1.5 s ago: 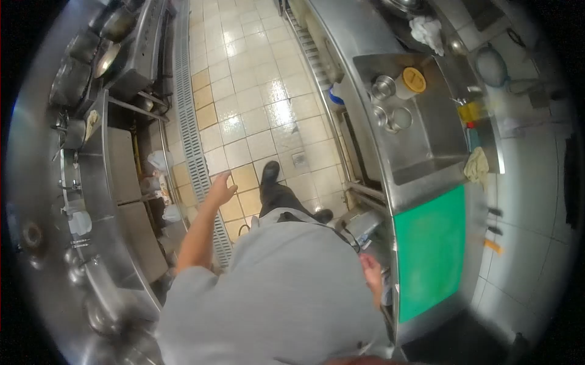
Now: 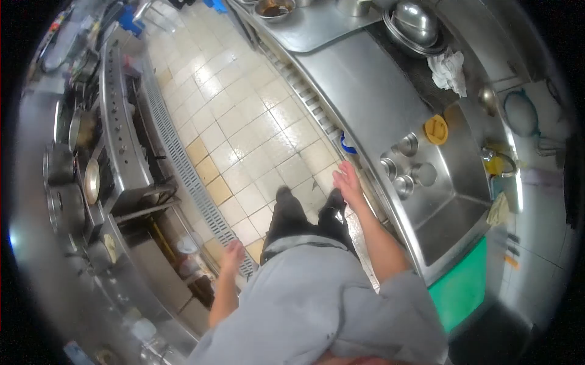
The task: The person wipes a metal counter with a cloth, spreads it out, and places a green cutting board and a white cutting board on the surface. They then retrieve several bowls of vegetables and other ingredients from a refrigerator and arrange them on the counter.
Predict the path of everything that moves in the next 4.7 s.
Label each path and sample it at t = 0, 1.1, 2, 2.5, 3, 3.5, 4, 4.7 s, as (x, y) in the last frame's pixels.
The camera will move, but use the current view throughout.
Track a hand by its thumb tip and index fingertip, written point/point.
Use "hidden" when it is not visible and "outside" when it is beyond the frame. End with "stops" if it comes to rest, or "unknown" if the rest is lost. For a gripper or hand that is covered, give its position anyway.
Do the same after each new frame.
cream-white cutting board: hidden hidden (256, 130) (271, 114) (286, 122) (297, 121) (323, 110) hidden
left hand: (239, 241)/(239, 239) (306, 105)/(306, 105) (228, 141)/(230, 147) (254, 130)/(257, 129) (268, 135)/(271, 135) (277, 130)/(282, 131) (320, 105)/(318, 107) (190, 126)/(188, 121)
right hand: (335, 173)/(343, 161) (362, 144)/(362, 142) (304, 147)/(303, 143) (349, 127)/(348, 126) (365, 115)/(364, 111) (368, 109)/(364, 104) (372, 131)/(369, 129) (334, 177)/(334, 176)

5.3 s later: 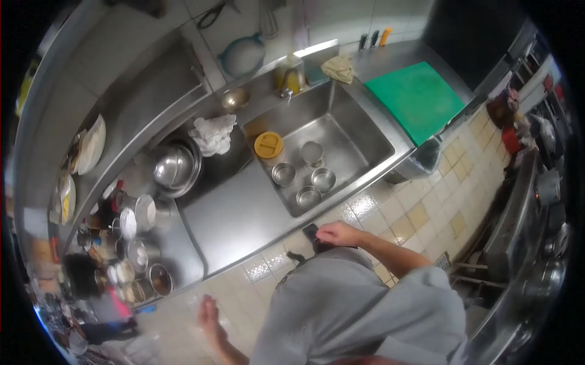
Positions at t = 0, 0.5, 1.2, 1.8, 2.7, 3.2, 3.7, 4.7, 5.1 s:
left hand: (210, 304)/(207, 298) (255, 282)/(261, 276) (172, 301)/(176, 279) (78, 270)/(78, 263) (282, 243)/(291, 224) (388, 226)/(386, 212) (474, 157)/(474, 154) (498, 121)/(493, 117) (495, 108)/(491, 106)
right hand: (321, 238)/(320, 238) (318, 182)/(318, 187) (269, 208)/(271, 210) (256, 213)/(257, 213) (360, 267)/(358, 267) (448, 247)/(442, 249) (498, 216)/(495, 218) (532, 144)/(531, 142) (528, 96)/(528, 92)

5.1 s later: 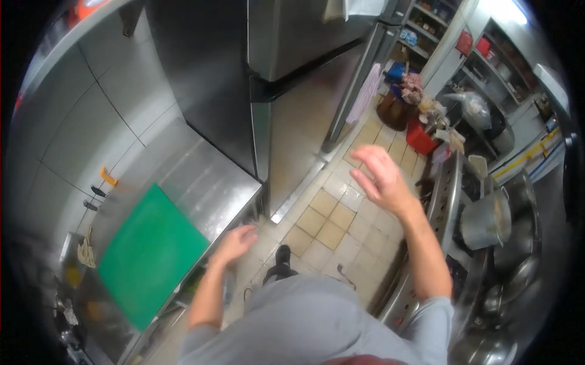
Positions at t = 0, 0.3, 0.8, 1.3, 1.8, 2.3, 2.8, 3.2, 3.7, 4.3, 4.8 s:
refrigerator door: (306, 123) (306, 123) (296, 119) (301, 121) (365, 133) (390, 125) (382, 115) stops
small steel bowl of white liquid: hidden hidden hidden hidden (287, 53) (287, 53) (287, 53) (289, 57) (298, 75) (338, 112) (258, 200)
left hand: (254, 237)/(252, 227) (263, 240)/(261, 235) (252, 291)/(250, 292) (331, 303)/(326, 305) (304, 300)/(301, 301) (295, 226)/(286, 223) (324, 98)/(306, 91) (287, 63)/(278, 62) (305, 57)/(302, 57) (346, 138)/(341, 134) (276, 211)/(271, 214)
right hand: (356, 174)/(356, 158) (323, 112)/(319, 95) (295, 78)/(292, 79) (314, 84)/(311, 85) (436, 121)/(430, 124) (464, 144)/(458, 137) (449, 133)/(446, 129) (437, 152)/(434, 150) (428, 165)/(424, 165) (396, 168)/(391, 171) (386, 172)/(384, 176)

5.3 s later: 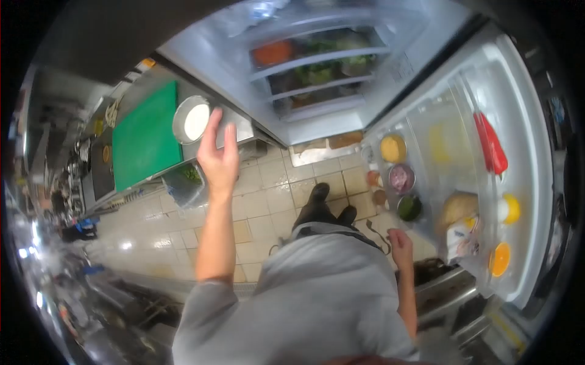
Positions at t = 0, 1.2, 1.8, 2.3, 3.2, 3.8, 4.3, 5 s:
large steel bowl of flour: (261, 11) outside (318, 10) (327, 36) (331, 190) (296, 212) (178, 255) (136, 248)
clear plastic bag: (258, 14) outside (316, 21) (330, 46) (305, 196) (243, 259) (172, 262) (134, 257)
left hand: (229, 125)/(214, 112) outside (278, 15)/(290, 13) (277, 50)/(287, 46) (286, 251)/(257, 210) (198, 305)/(184, 299) (152, 279)/(152, 262) (137, 273)/(143, 269)
right hand: (391, 233)/(389, 233) (380, 225)/(376, 224) (375, 183)/(373, 172) (420, 119)/(405, 89) (363, 213)/(353, 184) (320, 248)/(313, 221) (197, 258)/(197, 237) (129, 244)/(132, 231)

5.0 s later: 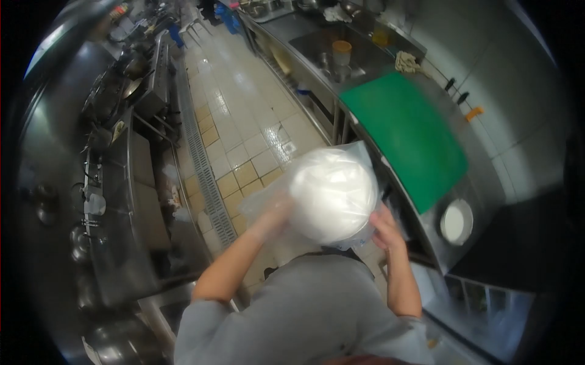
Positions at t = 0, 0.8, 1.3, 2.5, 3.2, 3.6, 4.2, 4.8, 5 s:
large steel bowl of flour: (333, 195) (287, 132) (295, 137) (289, 157) (225, 110) (212, 75) (197, 62) (218, 25) (236, 7)
clear plastic bag: (320, 196) (322, 136) (318, 142) (361, 184) stops
left hand: (291, 201)/(291, 198) (261, 153)/(266, 146) (265, 148)/(271, 144) (268, 156)/(267, 152) (207, 132)/(209, 127) (200, 97)/(199, 95) (192, 78)/(189, 81) (208, 36)/(210, 37) (229, 19)/(230, 19)
right hand: (367, 214)/(364, 194) (349, 97)/(348, 96) (340, 118)/(337, 121) (352, 186)/(366, 182) (324, 167)/(329, 166) (310, 113)/(313, 115) (277, 70)/(278, 71) (275, 48)/(277, 50) (283, 51)/(285, 53)

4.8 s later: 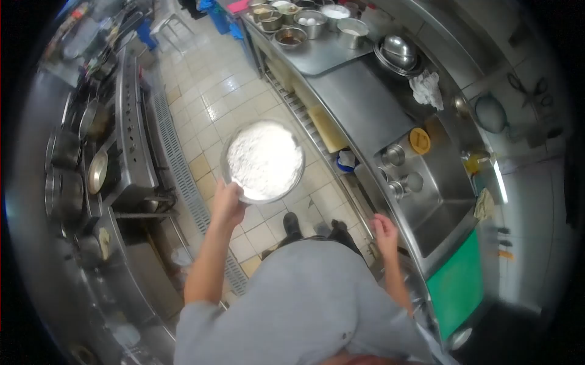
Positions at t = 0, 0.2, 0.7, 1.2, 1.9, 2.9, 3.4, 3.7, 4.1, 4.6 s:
large steel bowl of flour: (263, 162) (305, 97) (336, 47) (338, 42) (364, 56) hidden hidden hidden hidden hidden
left hand: (243, 191)/(236, 167) (282, 125)/(274, 106) (320, 66)/(311, 56) (323, 51)/(322, 55) (401, 117)/(400, 105) (414, 316)/(415, 313) (423, 353)/(422, 351) (414, 353)/(415, 350) (405, 341)/(406, 335) (422, 361)/(423, 357)
right hand: (377, 220)/(375, 215) (387, 223)/(385, 219) (418, 188)/(417, 186) (386, 170)/(386, 170) (370, 251)/(372, 249) (345, 350)/(342, 348) outside/(337, 363) outside outside outside

